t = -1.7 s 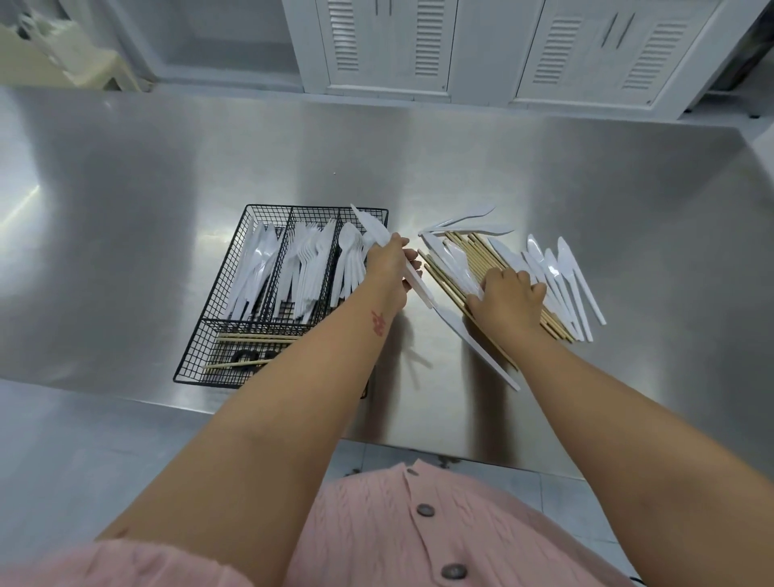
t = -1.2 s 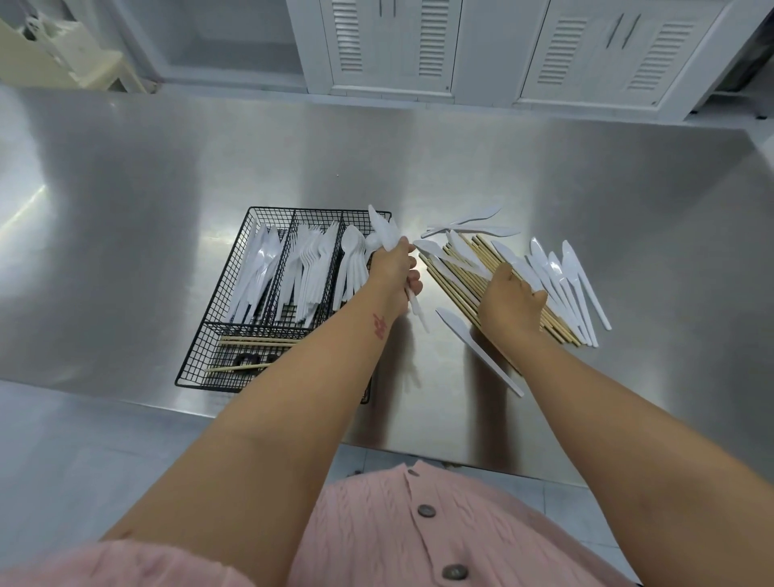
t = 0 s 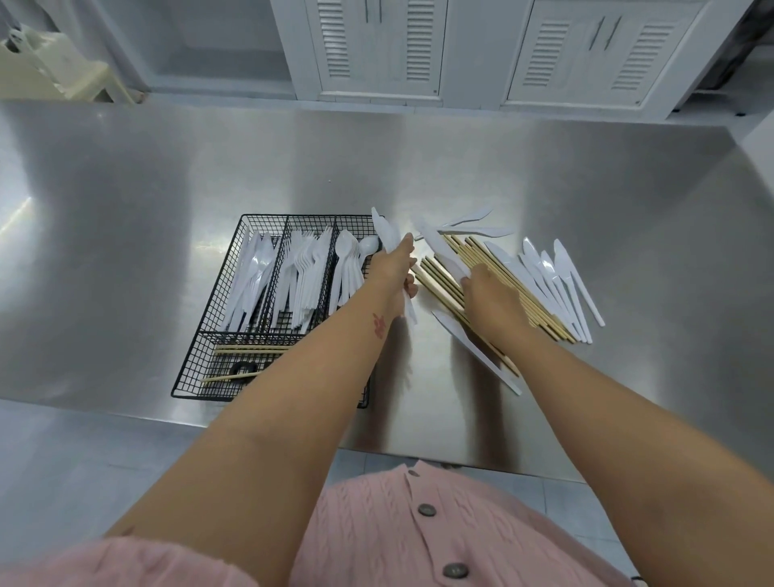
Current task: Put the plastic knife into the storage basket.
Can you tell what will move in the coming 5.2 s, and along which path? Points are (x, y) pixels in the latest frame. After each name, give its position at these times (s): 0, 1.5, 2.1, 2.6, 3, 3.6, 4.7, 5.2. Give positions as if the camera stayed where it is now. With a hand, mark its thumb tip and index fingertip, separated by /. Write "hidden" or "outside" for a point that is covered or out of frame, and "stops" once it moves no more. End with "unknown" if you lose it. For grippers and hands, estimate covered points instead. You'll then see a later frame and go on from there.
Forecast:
bunch of white plastic knives: (394, 257) (455, 290) (419, 285) (431, 291) (446, 271) (465, 259) (480, 263) (448, 245)
left hand: (411, 235)/(414, 254) (480, 308)/(460, 308) (444, 275)/(435, 290) (464, 277)/(447, 290) (467, 251)/(462, 262) (478, 243)/(483, 254) (511, 223)/(502, 252) (460, 230)/(455, 239)
right hand: (464, 278)/(468, 283) (510, 225)/(502, 217) (473, 339)/(485, 332) (469, 293)/(473, 303) (495, 293)/(492, 299) (554, 288)/(591, 285) (536, 261)/(538, 246) (479, 255)/(479, 270)

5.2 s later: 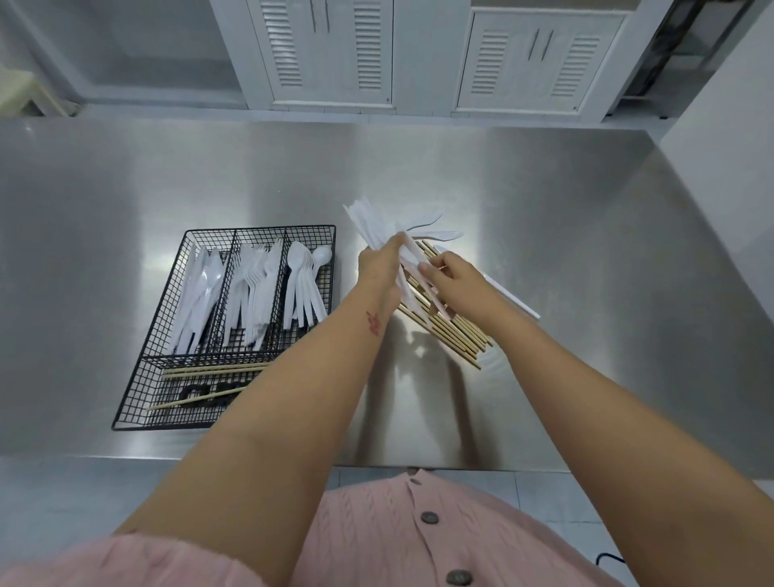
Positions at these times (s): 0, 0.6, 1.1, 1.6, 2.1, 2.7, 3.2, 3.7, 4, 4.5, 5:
bunch of white plastic knives: (393, 252) (400, 246) (393, 263) (398, 264) (394, 269) (392, 271) (393, 271) (393, 274) (420, 282) (413, 275) (363, 261)
left hand: (404, 237)/(401, 245) (421, 236)/(420, 241) (420, 248)/(415, 260) (423, 247)/(416, 261) (420, 255)/(412, 265) (417, 256)/(407, 265) (418, 254)/(409, 263) (417, 255)/(407, 267) (449, 263)/(444, 276) (434, 261)/(425, 265) (384, 245)/(383, 247)
right hand: (422, 260)/(424, 274) (451, 254)/(425, 259) (486, 289)/(511, 286) (486, 290)/(489, 283) (497, 290)/(499, 283) (495, 283)/(494, 290) (494, 275)/(493, 279) (502, 270)/(502, 277) (495, 266)/(489, 273) (490, 266)/(485, 272) (416, 283)/(409, 296)

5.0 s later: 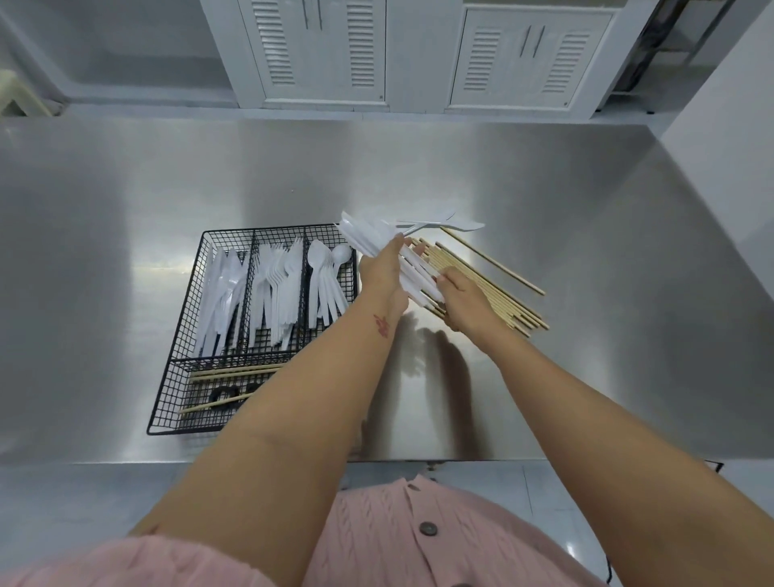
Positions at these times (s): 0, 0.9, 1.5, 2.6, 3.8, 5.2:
bunch of white plastic knives: (389, 258) (372, 246) (372, 244) (324, 269) (271, 265) (209, 293)
left hand: (411, 241)/(408, 243) (394, 224)/(391, 234) (393, 221)/(389, 230) (342, 249)/(343, 254) (293, 253)/(295, 261) (189, 319)/(181, 291)
right hand: (443, 278)/(437, 291) (434, 226)/(428, 218) (433, 226)/(422, 213) (365, 276)/(337, 259) (259, 302)/(272, 314) (219, 299)/(228, 302)

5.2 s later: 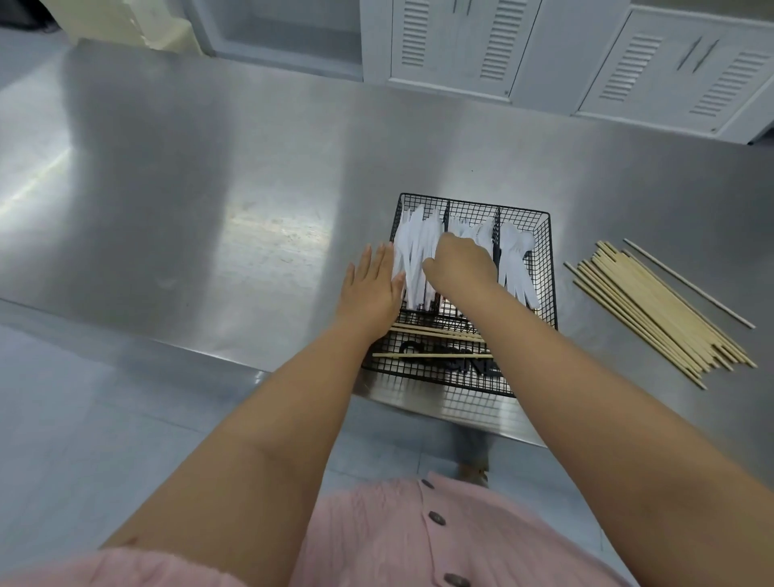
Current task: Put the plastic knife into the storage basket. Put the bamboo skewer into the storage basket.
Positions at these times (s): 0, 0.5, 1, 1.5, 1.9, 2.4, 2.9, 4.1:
bundle of bamboo skewers: (659, 311) (659, 311) (659, 311) (659, 311) (669, 302) (675, 300) (617, 317) (612, 281)
left hand: (398, 272)/(386, 245) (394, 274)/(385, 247) (412, 268)/(398, 239) (560, 286)/(546, 258) (617, 293)/(593, 267) (639, 274)/(618, 308) (613, 271)/(621, 285) (622, 246)/(624, 257)
right hand: (436, 260)/(442, 265) (439, 294)/(416, 260) (470, 277)/(477, 245) (628, 331)/(645, 301) (658, 329)/(668, 306) (663, 316)/(660, 307) (669, 313)/(713, 284) (667, 279)/(661, 306)

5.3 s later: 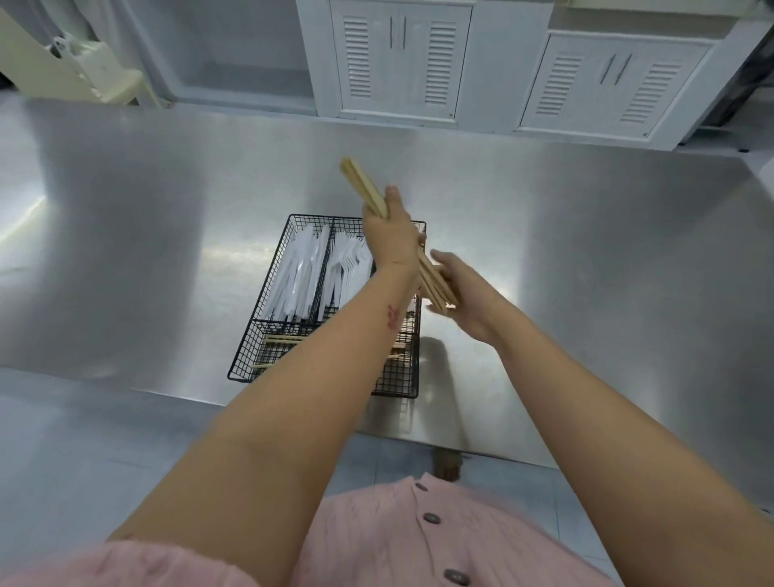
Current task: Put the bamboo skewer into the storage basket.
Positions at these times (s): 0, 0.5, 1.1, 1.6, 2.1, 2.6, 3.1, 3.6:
bundle of bamboo skewers: (399, 237) (319, 304) (334, 359) (339, 364) stops
black wire storage basket: (339, 301) (339, 301) (339, 301) (339, 301) (339, 304) (433, 261) (495, 224) (504, 215)
left hand: (390, 188)/(396, 202) (288, 271)/(274, 282) (285, 332)/(270, 303) (267, 315)/(253, 295) (247, 315)/(259, 304) (348, 262)/(352, 256) (417, 225)/(420, 220) (429, 218)/(429, 216)
right hand: (426, 259)/(416, 279) (363, 338)/(367, 321) (338, 372)/(363, 346) (385, 327)/(416, 302) (423, 328)/(422, 320) (518, 286)/(516, 280) (575, 246)/(572, 244) (581, 229)/(585, 227)

